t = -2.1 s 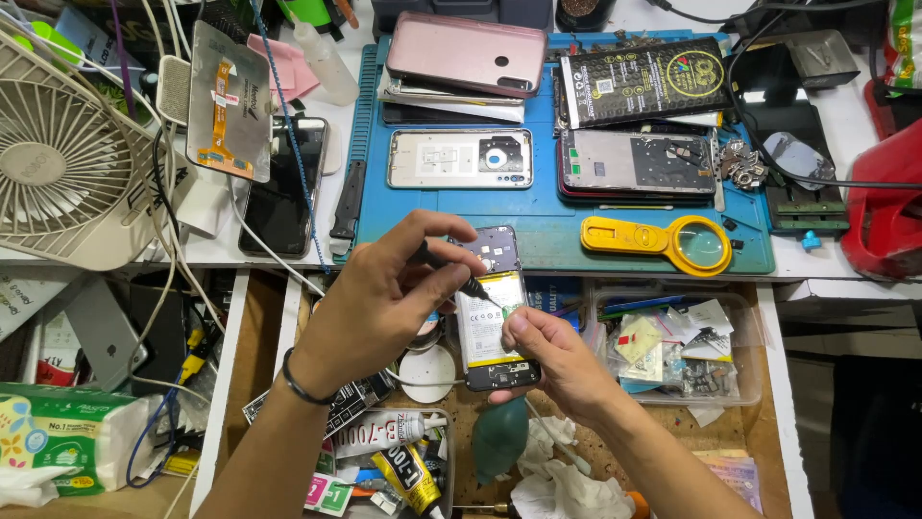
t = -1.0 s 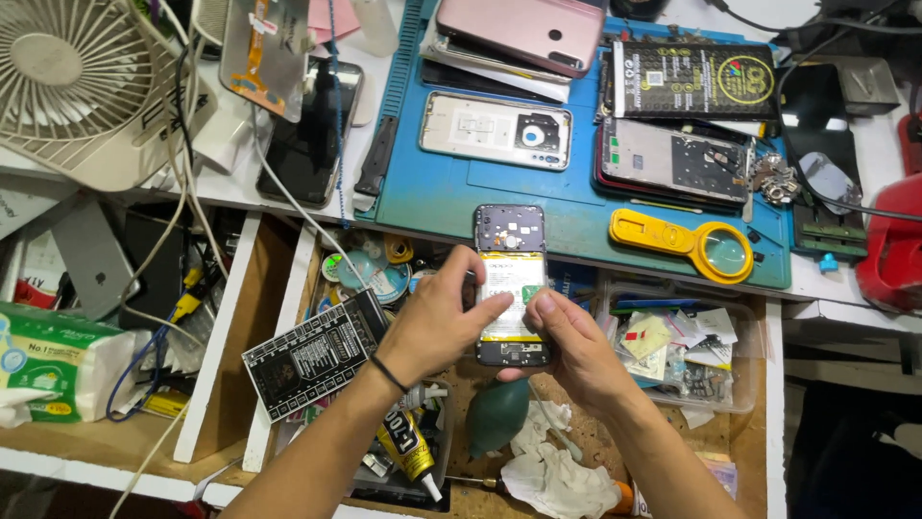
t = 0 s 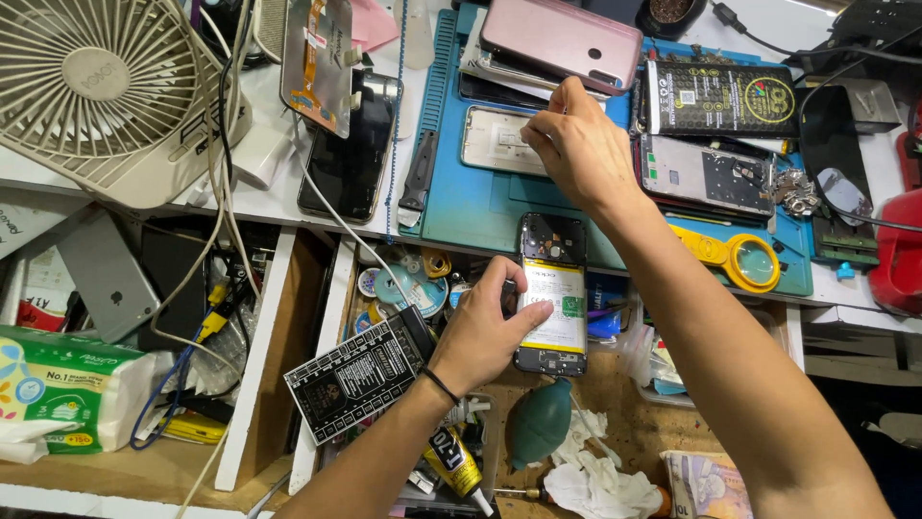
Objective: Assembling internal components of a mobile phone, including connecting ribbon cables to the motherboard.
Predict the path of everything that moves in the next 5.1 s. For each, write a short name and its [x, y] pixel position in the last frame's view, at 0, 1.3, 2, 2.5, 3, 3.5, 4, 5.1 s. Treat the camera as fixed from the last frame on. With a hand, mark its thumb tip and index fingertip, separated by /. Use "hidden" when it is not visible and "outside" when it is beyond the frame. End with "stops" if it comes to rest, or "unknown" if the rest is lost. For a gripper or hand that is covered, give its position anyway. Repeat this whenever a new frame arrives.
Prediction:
black precision screwdriver: [510, 297] [502, 234] [546, 217] [565, 224] [564, 209] [573, 219] [573, 222] [562, 268]
black motherboard cover: [553, 238] [556, 245] [559, 245] [566, 245] [565, 248] [568, 251] [570, 249] [562, 245]
left hand: [548, 305]/[519, 296] [499, 229]/[500, 204] [567, 213]/[556, 203] [577, 238]/[572, 215] [599, 216]/[568, 198] [603, 233]/[584, 185] [607, 242]/[596, 187] [576, 274]/[570, 235]
right hand: [523, 132]/[538, 135] [569, 318]/[541, 303] [571, 323]/[539, 294] [575, 323]/[541, 293] [574, 324]/[540, 294] [574, 324]/[540, 295] [574, 325]/[541, 296] [587, 301]/[551, 315]

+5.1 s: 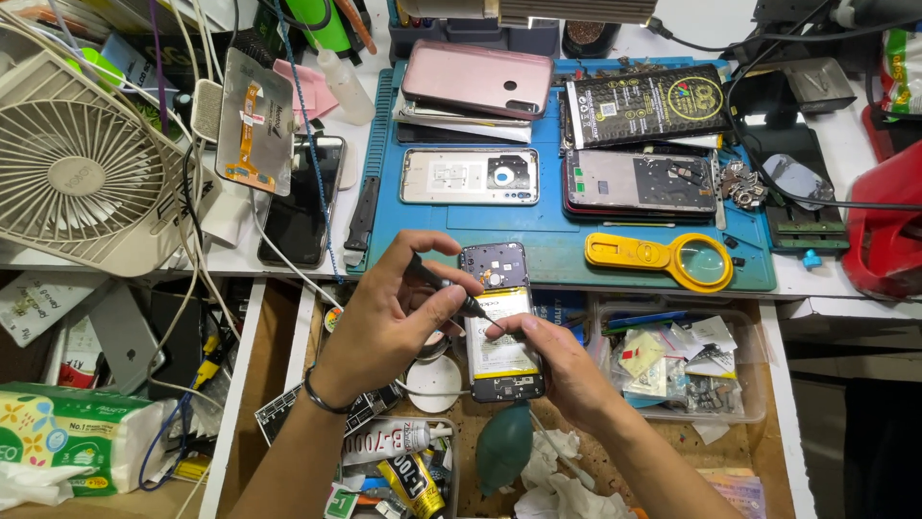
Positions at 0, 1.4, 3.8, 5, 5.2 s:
black precision screwdriver: [449, 290] [347, 281] hidden [485, 334] [485, 342]
left hand: [461, 293]/[456, 258] [358, 273]/[306, 210] outside [509, 355]/[497, 320] [513, 342]/[510, 329]
right hand: [521, 318]/[492, 335] [509, 324]/[505, 350] [510, 322]/[511, 345] [509, 328]/[505, 359] [510, 330]/[494, 354]

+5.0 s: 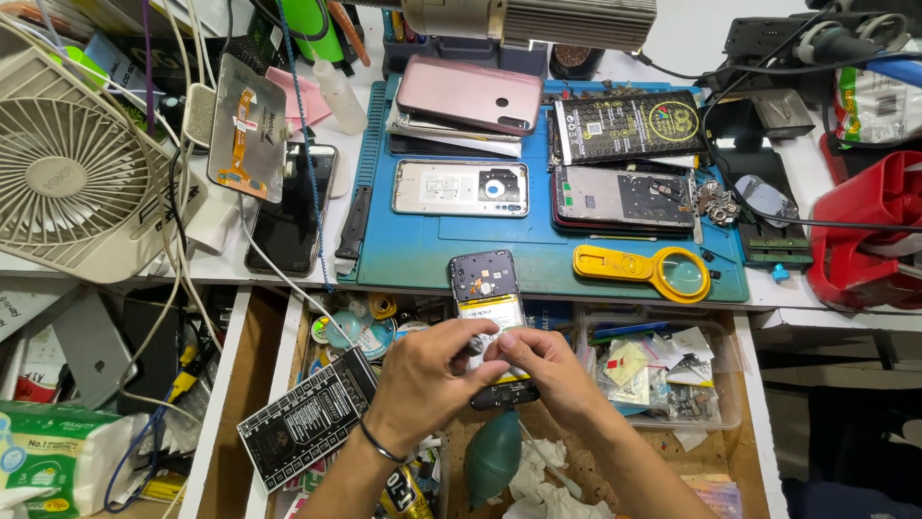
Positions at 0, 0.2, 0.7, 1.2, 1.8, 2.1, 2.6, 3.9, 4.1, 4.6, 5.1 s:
black precision screwdriver: [480, 343] [479, 351] [415, 248] [417, 182] [390, 236] [432, 250] [446, 250] [450, 248] [445, 249] [449, 280] [427, 235]
left hand: [503, 364]/[491, 329] [507, 351]/[504, 338] [445, 239]/[444, 232] [421, 180]/[430, 174] [399, 245]/[388, 206] [440, 261]/[433, 220] [461, 268]/[459, 232] [484, 252]/[453, 223] [470, 261]/[460, 226] [457, 285]/[460, 249] [442, 241]/[439, 211]
right hand: [502, 337]/[497, 368] [503, 339]/[487, 362] [513, 324]/[479, 335] [515, 322]/[486, 342] [505, 334]/[480, 332] [505, 335]/[477, 329] [505, 335]/[478, 327] [508, 335]/[480, 328] [507, 335]/[480, 327] [515, 325]/[484, 331] [503, 338]/[504, 362]

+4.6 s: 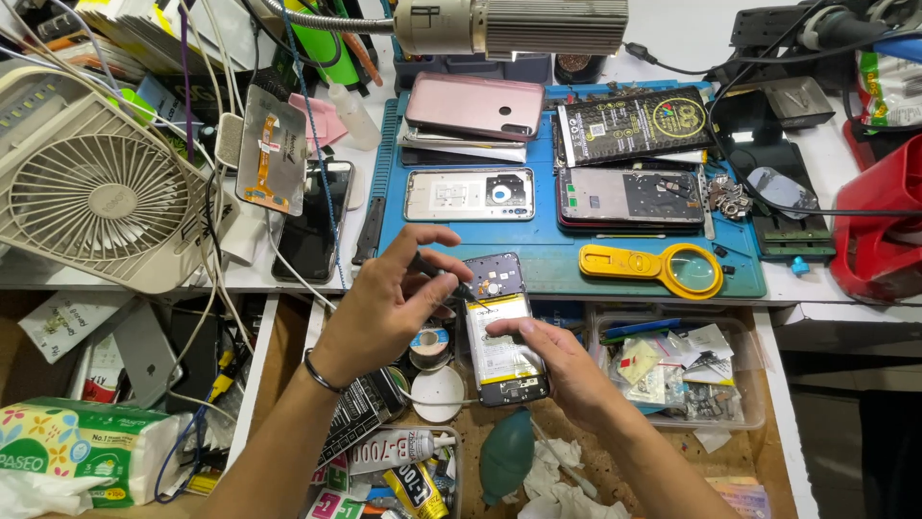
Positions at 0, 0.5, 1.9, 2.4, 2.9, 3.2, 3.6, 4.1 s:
black precision screwdriver: [447, 280] [428, 239] hidden hidden hidden [443, 236] [440, 237] [449, 230]
left hand: [454, 284]/[457, 251] [442, 244]/[438, 216] [461, 246]/[474, 235] [490, 231]/[456, 223] [479, 237]/[446, 222] [469, 248]/[445, 221] [466, 250]/[448, 216] [445, 241]/[463, 216]
right hand: [519, 324]/[491, 331] [508, 337]/[511, 360] [511, 337]/[517, 358] [506, 330]/[510, 353] [516, 326]/[520, 357] [519, 328]/[528, 357] [521, 333]/[525, 351] [518, 332]/[520, 352]

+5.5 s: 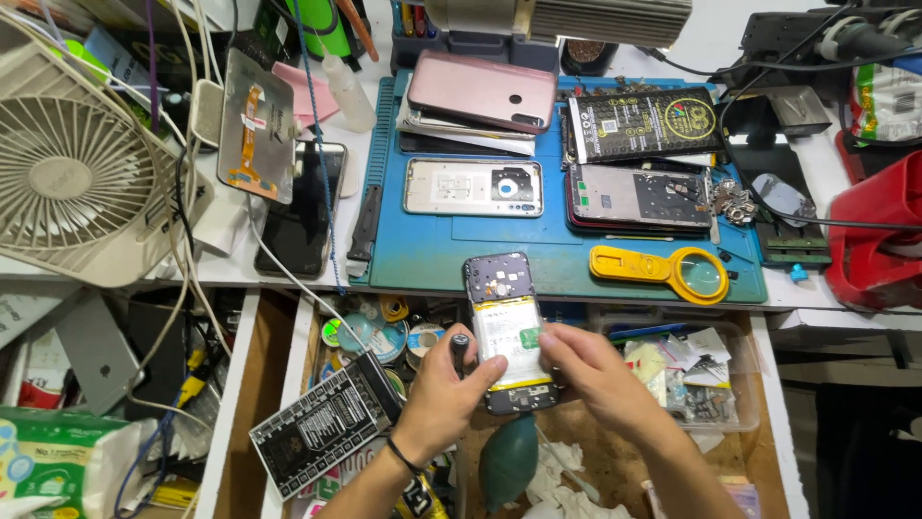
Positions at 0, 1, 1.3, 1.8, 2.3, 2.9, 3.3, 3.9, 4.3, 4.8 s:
opened phone with yellow-edged battery: [510, 333] [517, 330] [516, 332] [513, 334] [508, 333] [519, 347] [516, 354] [512, 340] stops
black precision screwdriver: [460, 355] [458, 353] [472, 352] [435, 316] [418, 278] [379, 236] [398, 228] [415, 232] [452, 244] [487, 263]
black motherboard cover: [497, 277] [501, 275] [502, 276] [506, 279] [503, 279] [507, 289] [505, 305] [501, 289] [499, 283] [518, 285]
left hand: [501, 358]/[466, 362] [509, 359]/[473, 364] [508, 359]/[470, 362] [439, 314]/[430, 319] [384, 274]/[361, 277] [375, 285]/[340, 277] [398, 286]/[365, 284] [398, 294]/[397, 250] [423, 267]/[427, 247] [491, 298]/[552, 228]
right hand: [545, 335]/[522, 328] [567, 291]/[575, 240] [528, 351]/[524, 290] [522, 357]/[491, 334] [518, 359]/[488, 337] [536, 364]/[505, 354] [530, 374]/[500, 361] [524, 362]/[501, 358] [521, 360]/[507, 368] [524, 360]/[508, 367]

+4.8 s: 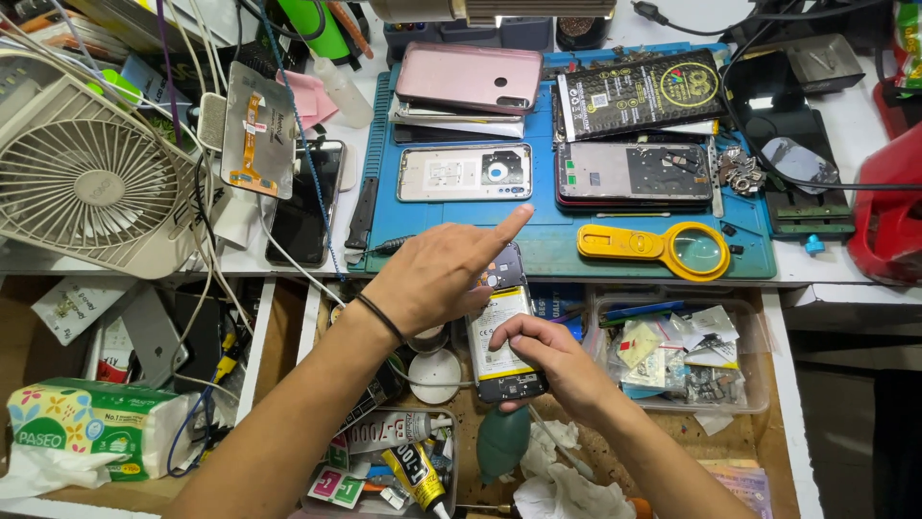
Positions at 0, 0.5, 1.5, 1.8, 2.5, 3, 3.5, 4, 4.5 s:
black motherboard cover: [503, 268] [508, 272] hidden hidden [493, 255] [486, 238] [483, 229] stops
left hand: [474, 282]/[526, 210] [486, 284]/[560, 200] [493, 288]/[576, 211] [493, 287]/[575, 204] [489, 260]/[494, 229] [474, 230]/[474, 232] [469, 218]/[465, 217] [469, 209]/[463, 209] [474, 195]/[461, 202]

